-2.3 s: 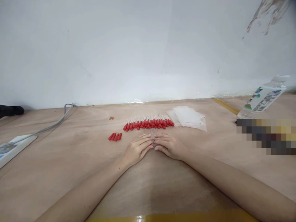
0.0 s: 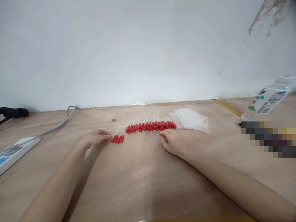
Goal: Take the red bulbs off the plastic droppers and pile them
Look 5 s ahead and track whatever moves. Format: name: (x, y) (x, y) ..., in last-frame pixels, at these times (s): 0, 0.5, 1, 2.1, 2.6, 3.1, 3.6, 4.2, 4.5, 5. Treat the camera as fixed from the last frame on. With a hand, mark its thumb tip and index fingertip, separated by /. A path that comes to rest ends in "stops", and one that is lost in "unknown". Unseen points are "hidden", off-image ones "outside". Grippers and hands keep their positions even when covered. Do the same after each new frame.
red rubber bulb: hidden hidden hidden (134, 132) (150, 143) (153, 146) (152, 148) (152, 150) stops
clear dropper tube: hidden hidden hidden (142, 126) (158, 144) (157, 146) (156, 147) (156, 149) stops
right hand: (162, 137)/(159, 137) (155, 148)/(157, 140) (160, 144)/(160, 139) (165, 137)/(165, 125) (160, 146)/(156, 141) (158, 148)/(155, 143) (160, 149)/(155, 147) (162, 151)/(157, 150) (163, 152)/(157, 150) (166, 151)/(157, 149)

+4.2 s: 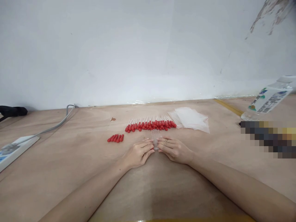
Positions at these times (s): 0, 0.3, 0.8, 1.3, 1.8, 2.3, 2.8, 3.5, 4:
red rubber bulb: (152, 149) (152, 150) (151, 149) (117, 122) (109, 135) (108, 139) stops
clear dropper tube: (156, 149) (156, 150) (156, 150) (165, 133) (163, 137) hidden hidden hidden hidden
red rubber bulb: hidden hidden hidden hidden hidden hidden hidden (140, 125) (147, 140)
left hand: (153, 151)/(157, 150) (152, 152)/(156, 151) (150, 151)/(153, 151) (119, 125)/(121, 122) (112, 135)/(110, 134) (113, 134)/(109, 136) (114, 128)/(111, 128) (146, 123)/(142, 125) (144, 142)/(143, 142)
right hand: (161, 151)/(156, 149) (162, 152)/(157, 149) (166, 150)/(157, 148) (170, 135)/(166, 133) (169, 134)/(168, 136) (162, 139)/(161, 137) (161, 140)/(161, 137) (163, 139)/(162, 137) (163, 142)/(161, 127)

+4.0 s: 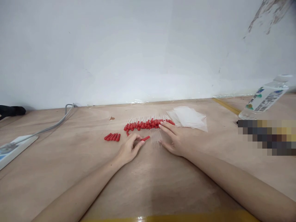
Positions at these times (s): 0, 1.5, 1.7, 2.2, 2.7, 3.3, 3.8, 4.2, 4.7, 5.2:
red rubber bulb: (145, 139) hidden hidden hidden (141, 142) (122, 131) (122, 135) stops
clear dropper tube: (155, 134) (154, 147) (155, 149) (156, 149) (161, 140) (166, 134) (162, 137) hidden hidden hidden
red rubber bulb: hidden hidden hidden hidden hidden hidden hidden (127, 128) (127, 123) (149, 142)
clear dropper tube: hidden hidden hidden hidden hidden hidden hidden hidden (133, 115) (157, 142)
left hand: (143, 141)/(142, 140) (152, 149)/(156, 148) (152, 150)/(156, 149) (150, 151)/(154, 151) (140, 143)/(144, 143) (125, 132)/(122, 130) (124, 128)/(121, 129) (127, 125)/(125, 128) (126, 125)/(125, 126) (145, 144)/(146, 143)
right hand: (161, 140)/(159, 126) (157, 149)/(153, 146) (158, 149)/(154, 146) (159, 150)/(155, 147) (167, 141)/(161, 138) (172, 133)/(168, 133) (165, 134)/(162, 135) (164, 134)/(162, 135) (166, 133)/(164, 128) (160, 142)/(157, 139)

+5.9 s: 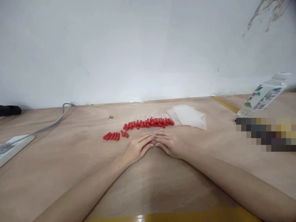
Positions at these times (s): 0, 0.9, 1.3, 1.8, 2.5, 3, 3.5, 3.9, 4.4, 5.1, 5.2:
red rubber bulb: (150, 142) hidden hidden (128, 131) (121, 132) (119, 133) stops
clear dropper tube: (154, 142) (155, 147) (155, 148) (161, 130) (164, 135) hidden hidden hidden hidden hidden hidden
red rubber bulb: hidden hidden hidden hidden hidden hidden hidden (124, 125) (132, 131) (146, 142) (147, 143)
clear dropper tube: hidden hidden hidden hidden hidden hidden hidden (127, 119) (137, 127) (155, 142) (155, 143)
left hand: (152, 145)/(155, 139) (152, 149)/(155, 148) (150, 150)/(154, 149) (128, 133)/(130, 131) (126, 134)/(120, 130) (122, 138)/(121, 129) (120, 132)/(120, 128) (129, 124)/(126, 130) unknown
right hand: (157, 144)/(153, 140) (157, 149)/(155, 148) (159, 150)/(155, 148) (169, 132)/(165, 130) (168, 134)/(165, 134) (162, 139)/(162, 135) (161, 141)/(162, 134) (164, 136)/(163, 132) (165, 134)/(164, 129) (158, 144)/(154, 141) (157, 144)/(153, 141)

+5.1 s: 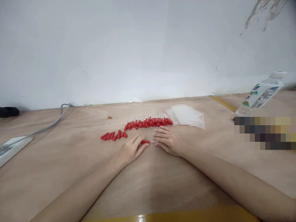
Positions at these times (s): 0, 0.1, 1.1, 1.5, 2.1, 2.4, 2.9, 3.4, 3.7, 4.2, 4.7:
red rubber bulb: (145, 142) (146, 143) hidden hidden (110, 126) (111, 131) hidden hidden hidden hidden hidden
clear dropper tube: (154, 142) (154, 143) (153, 146) (155, 143) (166, 132) (164, 135) hidden hidden hidden hidden hidden
red rubber bulb: hidden hidden hidden hidden hidden hidden hidden (127, 126) (126, 128) (138, 132) (146, 143)
clear dropper tube: hidden hidden hidden hidden hidden hidden hidden hidden (128, 120) (151, 128) (155, 142)
left hand: (147, 145)/(147, 141) (149, 146)/(149, 138) (149, 148)/(153, 145) (144, 147)/(148, 145) (113, 127)/(110, 125) (120, 132)/(114, 132) (121, 127)/(119, 129) (128, 124)/(125, 128) (127, 124)/(125, 128) (135, 133)/(134, 133) (147, 146)/(148, 137)
right hand: (156, 144)/(152, 141) (156, 144)/(152, 141) (157, 147)/(153, 147) (163, 143)/(158, 142) (171, 133)/(166, 131) (169, 132)/(165, 132) (163, 135)/(161, 133) (168, 128)/(164, 128) (166, 132)/(162, 131) (164, 135)/(163, 122) (159, 144)/(155, 140)

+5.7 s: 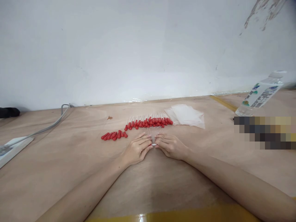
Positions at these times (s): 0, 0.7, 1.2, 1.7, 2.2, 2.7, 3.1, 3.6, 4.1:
red rubber bulb: hidden (150, 147) (134, 133) (110, 126) (108, 132) hidden hidden hidden hidden
clear dropper tube: (154, 146) (155, 147) (166, 130) (166, 133) hidden hidden hidden hidden hidden
clear dropper with red bulb: hidden hidden hidden hidden hidden (127, 125) (125, 124) (144, 131) (151, 142)
left hand: (151, 147)/(154, 145) (150, 149)/(153, 148) (133, 135)/(135, 132) (112, 128)/(108, 125) (112, 130)/(108, 131) (126, 129)/(123, 129) (125, 127)/(123, 132) (135, 138)/(136, 137) (143, 146)/(144, 141)
right hand: (157, 146)/(155, 146) (159, 148)/(156, 146) (172, 131)/(169, 129) (170, 131)/(166, 131) (165, 135)/(163, 135) (165, 135)/(162, 130) (169, 131)/(165, 128) (164, 139)/(161, 127) (156, 142)/(153, 140)

